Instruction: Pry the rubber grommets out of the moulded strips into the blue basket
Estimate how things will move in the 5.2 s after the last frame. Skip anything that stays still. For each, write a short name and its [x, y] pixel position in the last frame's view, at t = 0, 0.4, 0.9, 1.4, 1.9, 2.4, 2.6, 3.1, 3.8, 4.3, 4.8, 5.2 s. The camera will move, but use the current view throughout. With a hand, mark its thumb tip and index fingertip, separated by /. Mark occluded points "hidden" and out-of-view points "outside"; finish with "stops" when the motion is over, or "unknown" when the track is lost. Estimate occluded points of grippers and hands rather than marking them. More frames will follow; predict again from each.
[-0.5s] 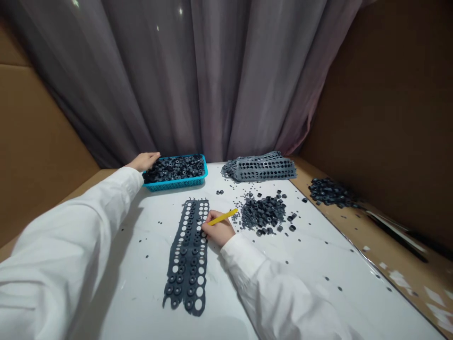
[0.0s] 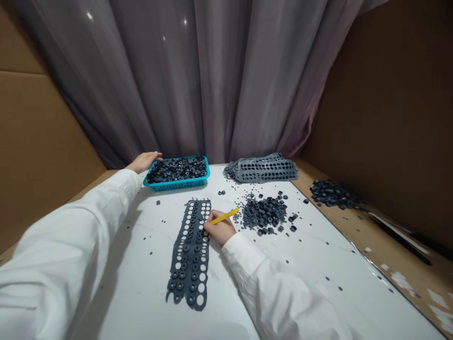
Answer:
yellow craft knife: [223, 217] [223, 218] [224, 218] [226, 219] [227, 219] [227, 220] [228, 219] [227, 219] [236, 214] [237, 227] stops
right hand: [207, 226]/[210, 224] [207, 227]/[209, 224] [207, 226]/[209, 225] [207, 225]/[210, 225] [206, 225]/[210, 225] [206, 225]/[210, 225] [206, 226]/[210, 225] [207, 226]/[210, 225] [210, 220]/[215, 221] [212, 229]/[218, 231] stops

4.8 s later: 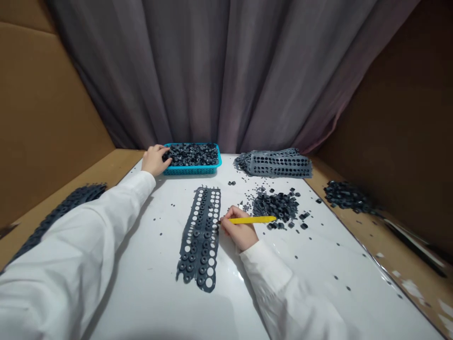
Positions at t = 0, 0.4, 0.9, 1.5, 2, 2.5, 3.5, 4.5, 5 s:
yellow craft knife: [251, 220] [251, 221] [258, 218] [241, 218] stops
left hand: [171, 158]/[169, 151] [167, 155]/[163, 158] [196, 275]/[201, 265] [198, 240]/[201, 237] [207, 225]/[212, 225] [209, 223]/[209, 225] [203, 211]/[208, 219] [201, 211]/[206, 216] [205, 218]/[212, 218]
right hand: [221, 219]/[227, 222] [222, 219]/[227, 222] [226, 214]/[232, 217] [218, 223]/[221, 225] [218, 224]/[221, 225] [219, 224]/[221, 226] [218, 228]/[221, 229] stops

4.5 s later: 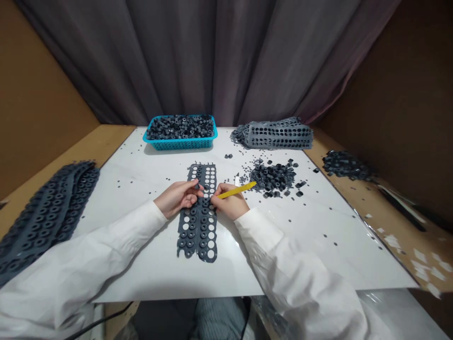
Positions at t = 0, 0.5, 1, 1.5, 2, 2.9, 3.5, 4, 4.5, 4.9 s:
yellow craft knife: [236, 191] [235, 190] [235, 190] [235, 190] [238, 191] [236, 193] [234, 193] [239, 195] [238, 199] [239, 202]
left hand: [196, 182]/[201, 187] [200, 188]/[207, 188] [206, 201]/[207, 201] [208, 198]/[205, 201] [196, 191]/[201, 193] [206, 194]/[209, 196] [208, 203]/[206, 208] [197, 197]/[197, 199] [194, 199]/[196, 200] [198, 205]/[200, 204]
right hand: [214, 199]/[217, 199] [215, 199]/[217, 199] [214, 199]/[217, 198] [213, 199]/[217, 199] [215, 202]/[219, 200] [214, 204]/[217, 203] [213, 204]/[217, 203] [214, 208]/[218, 206] [213, 210]/[217, 209] [214, 211]/[218, 211]

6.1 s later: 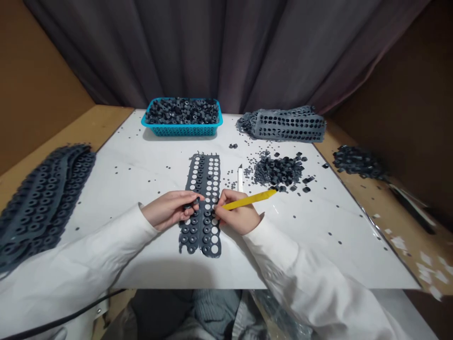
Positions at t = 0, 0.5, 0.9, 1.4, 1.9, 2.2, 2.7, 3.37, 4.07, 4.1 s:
yellow craft knife: [248, 200] [247, 200] [245, 203] [244, 202] stops
left hand: [200, 196]/[202, 199] [196, 189]/[197, 200] [206, 195]/[193, 201] [212, 187]/[206, 199] [243, 281]/[238, 266] [251, 258]/[245, 262] [170, 91]/[168, 93] [178, 88]/[177, 87] [209, 210]/[211, 210] [208, 211]/[211, 211]

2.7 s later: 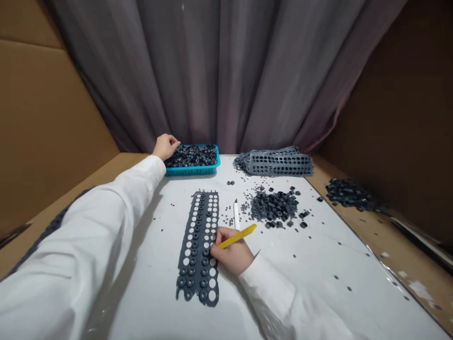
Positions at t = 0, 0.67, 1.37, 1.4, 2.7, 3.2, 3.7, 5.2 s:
yellow craft knife: [236, 237] [234, 237] [237, 236] [237, 236] [240, 241] [240, 242] [239, 246] [239, 252]
left hand: [179, 143]/[177, 144] [185, 139]/[185, 138] [207, 246]/[209, 246] [206, 248]/[209, 247] [198, 237]/[202, 239] [189, 248]/[195, 241] [210, 264]/[208, 268] [202, 262]/[203, 268]
right hand: [216, 249]/[221, 246] [216, 249]/[220, 246] [214, 248]/[220, 247] [214, 247]/[220, 247] [214, 254]/[220, 253] [214, 255]/[221, 255] [214, 257]/[221, 258] [213, 267]/[221, 266]

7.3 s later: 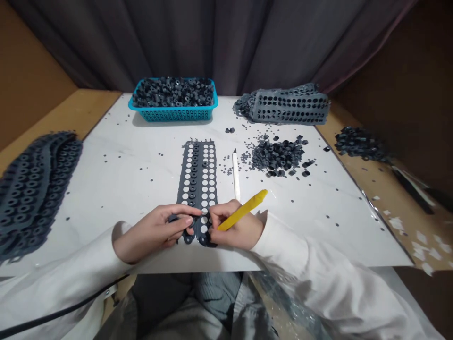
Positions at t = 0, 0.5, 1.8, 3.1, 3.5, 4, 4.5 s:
yellow craft knife: [242, 212] [241, 210] [239, 211] [240, 208] [250, 204] [224, 264] [232, 255]
left hand: [196, 217]/[199, 218] [199, 218]/[191, 231] [204, 241]/[196, 246] [203, 234]/[207, 236] [200, 233]/[206, 230] [196, 246]/[197, 234] [196, 243]/[198, 233]
right hand: [213, 233]/[223, 231] [211, 234]/[222, 232] [212, 235]/[221, 232] [212, 235]/[221, 232] [212, 230]/[220, 225] [207, 253]/[217, 254] [204, 240]/[226, 231]

